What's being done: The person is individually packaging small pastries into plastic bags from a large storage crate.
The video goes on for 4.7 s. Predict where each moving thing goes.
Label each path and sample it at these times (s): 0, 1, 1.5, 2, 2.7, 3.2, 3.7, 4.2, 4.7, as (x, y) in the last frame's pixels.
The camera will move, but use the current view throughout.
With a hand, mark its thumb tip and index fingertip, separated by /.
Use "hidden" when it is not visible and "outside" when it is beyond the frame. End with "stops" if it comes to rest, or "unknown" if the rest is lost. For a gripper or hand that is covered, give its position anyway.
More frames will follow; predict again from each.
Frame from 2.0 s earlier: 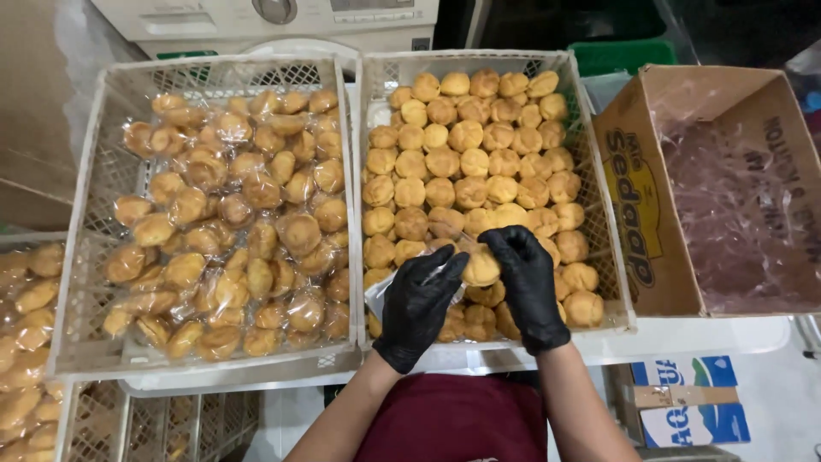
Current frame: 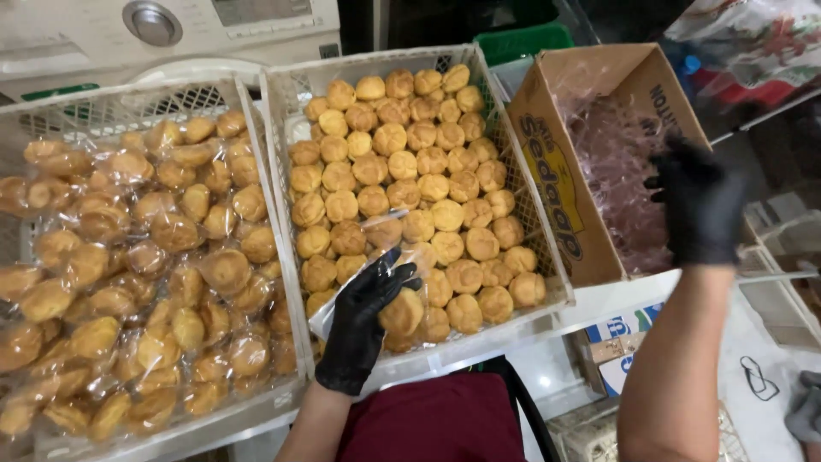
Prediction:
round golden pastry: (400, 312) (329, 365) hidden hidden hidden hidden hidden hidden hidden
clear plastic bag: (399, 299) (330, 353) hidden hidden hidden hidden hidden hidden hidden
round golden pastry: (340, 94) (340, 94) (340, 94) (325, 99) (360, 99) (396, 243) (372, 266) (377, 302) (414, 316)
clear plastic bag: hidden hidden hidden hidden hidden (367, 265) (365, 286) (379, 298) (414, 310)
left hand: (394, 285)/(395, 254) (320, 361)/(303, 339) (333, 295)/(209, 249) (322, 275)/(302, 244) (331, 266)/(322, 256) (375, 281)/(348, 251) (393, 285)/(359, 254) (396, 292)/(376, 250) (427, 303)/(419, 264)
right hand: (671, 177)/(667, 174) (377, 311)/(364, 306) (366, 229)/(366, 218) (322, 110)/(317, 89) (363, 103)/(358, 83) (383, 263)/(386, 214) (387, 276)/(379, 248) (394, 271)/(390, 258) (427, 273)/(432, 260)

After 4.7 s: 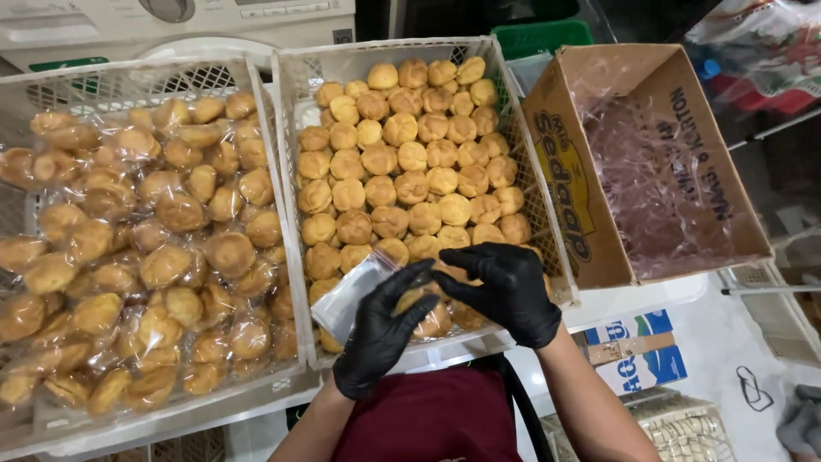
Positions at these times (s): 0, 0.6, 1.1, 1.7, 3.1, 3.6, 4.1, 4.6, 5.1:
round golden pastry: (421, 312) (450, 325) (430, 318) (415, 299) hidden (21, 201) stops
clear plastic bag: (421, 305) (451, 317) (432, 308) (420, 290) hidden (21, 201) stops
round golden pastry: (330, 94) (330, 94) (330, 94) (330, 94) (330, 94) (330, 94) (322, 96) (393, 234) (408, 276)
clear plastic bag: hidden hidden hidden hidden hidden hidden hidden (365, 279) (379, 298)
left hand: (434, 300)/(429, 260) (458, 314)/(456, 274) (426, 301)/(431, 259) (403, 275)/(405, 247) (139, 262)/(156, 236) (367, 283)/(359, 274) (365, 285)/(367, 274) (359, 270)/(354, 252) (406, 304)/(388, 268)
right hand: (437, 270)/(443, 257) (456, 287)/(462, 265) (654, 207)/(660, 229) (490, 277)/(502, 263) (402, 283)/(398, 294) (345, 135)/(354, 129) (329, 113)/(343, 93) (390, 252)/(390, 201) (417, 298)/(407, 268)

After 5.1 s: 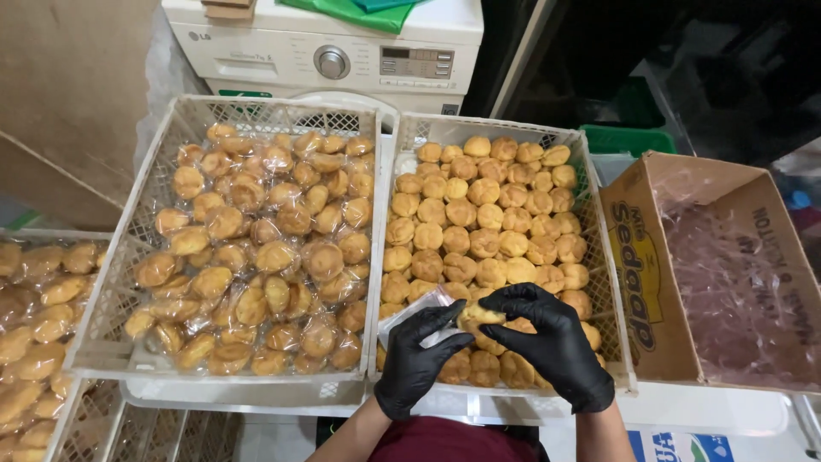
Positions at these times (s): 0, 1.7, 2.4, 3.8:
round golden pastry: (481, 312) (475, 352) (471, 343) hidden
clear plastic bag: (449, 326) (476, 344) (474, 336) hidden
left hand: (470, 339)/(462, 302) (475, 336)/(478, 303) (468, 318)/(471, 296) (437, 322)/(426, 277)
right hand: (484, 334)/(482, 304) (797, 344)/(778, 332) (481, 350)/(500, 330) (435, 178)/(436, 164)

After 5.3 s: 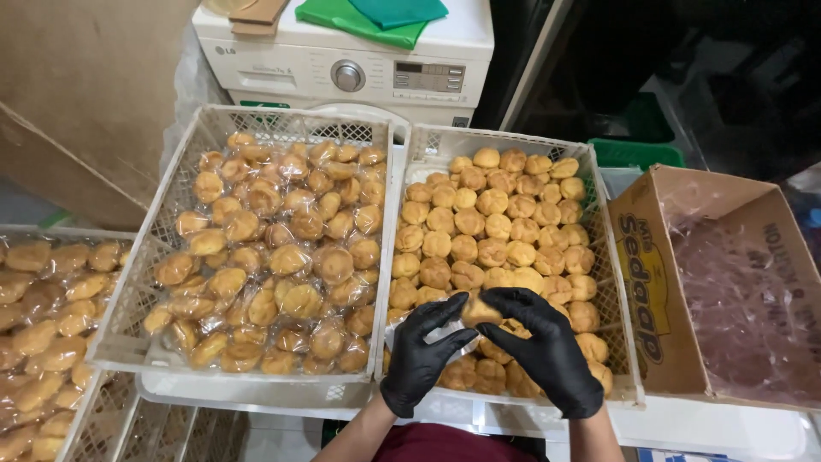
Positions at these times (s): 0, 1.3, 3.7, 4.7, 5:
round golden pastry: (480, 309) (467, 375) (453, 343) (465, 357) (425, 348)
clear plastic bag: (452, 331) (471, 364) (459, 335) (465, 355) (425, 345)
left hand: (473, 334)/(463, 295) (481, 348)/(488, 320) (451, 312)/(463, 297) (443, 328)/(465, 320) (396, 300)/(410, 276)
right hand: (483, 331)/(482, 294) (484, 324)/(487, 316) (781, 319)/(778, 300) (488, 347)/(477, 326) (486, 360)/(476, 370)

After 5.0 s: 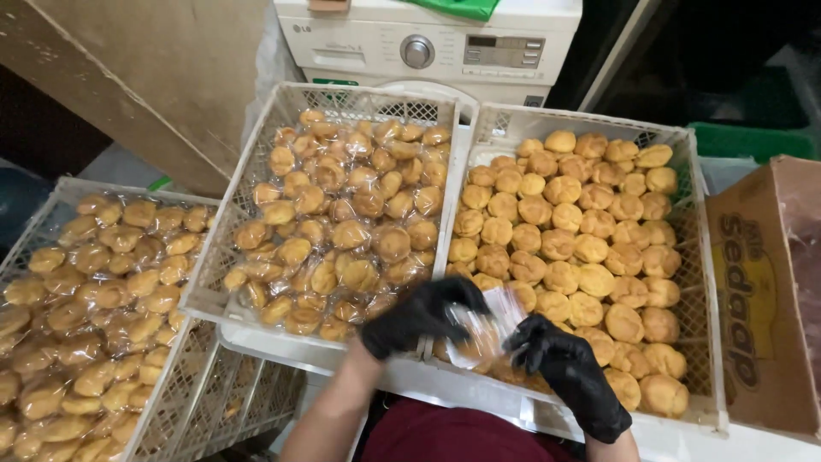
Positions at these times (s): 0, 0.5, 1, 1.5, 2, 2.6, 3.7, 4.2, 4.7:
round golden pastry: (482, 176) (482, 176) (482, 176) (482, 176) (483, 163) (577, 271) (552, 285) (554, 282) (543, 289)
clear plastic bag: hidden hidden hidden hidden hidden (519, 259) (519, 279) (532, 281) (547, 283)
left hand: (452, 284)/(468, 261) (390, 268)/(383, 225) (457, 299)/(441, 249) (484, 305)/(496, 294) (494, 296)/(500, 292) (504, 267)/(508, 257) (545, 316)/(536, 274) (551, 314)/(547, 279) (556, 311)/(557, 284)
right hand: (542, 357)/(529, 365) (608, 357)/(536, 341) (543, 378)/(542, 300) (503, 193)/(508, 179) (480, 177)/(486, 148) (574, 279)/(597, 262) (556, 300)/(577, 269) (561, 301)/(571, 278) (570, 297)/(566, 286)

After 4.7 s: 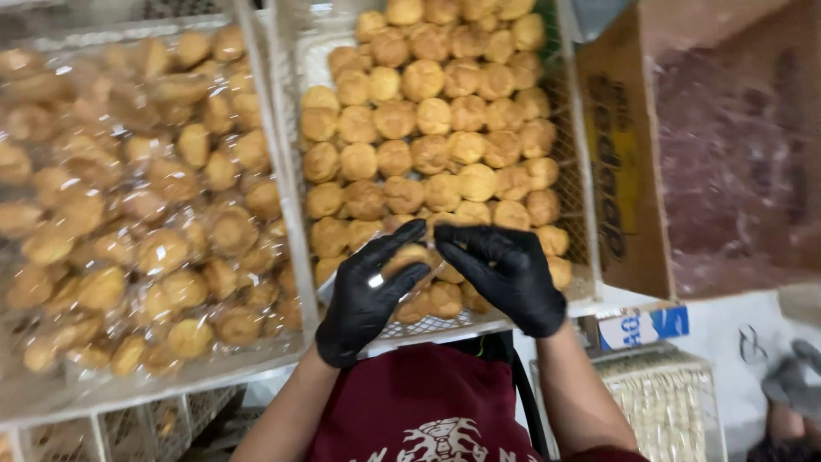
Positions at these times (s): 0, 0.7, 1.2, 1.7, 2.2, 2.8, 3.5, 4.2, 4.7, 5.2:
round golden pastry: (407, 263) (433, 284) (421, 264) (407, 274) (312, 220) (46, 40) stops
clear plastic bag: (407, 261) (433, 276) (424, 256) (409, 266) (310, 213) (46, 40) stops
round golden pastry: (351, 87) (351, 87) (351, 87) (351, 87) (351, 87) (351, 87) (355, 147) (439, 247) (430, 231) (434, 228)
left hand: (431, 270)/(425, 239) (443, 274)/(447, 231) (404, 242)/(430, 224) (392, 264)/(398, 242) (269, 226)/(258, 172) (384, 271)/(369, 239) (371, 263)/(377, 246) (351, 258)/(347, 244) (373, 263)/(378, 249) (359, 269)/(361, 258)
right hand: (440, 254)/(433, 243) (741, 223)/(739, 260) (621, 261)/(626, 279) (436, 271)/(437, 233) (409, 278)/(407, 282) (382, 142)/(388, 126) (341, 181)/(341, 126) (434, 263)/(431, 220) (438, 220)/(455, 204) (443, 228)/(464, 202)

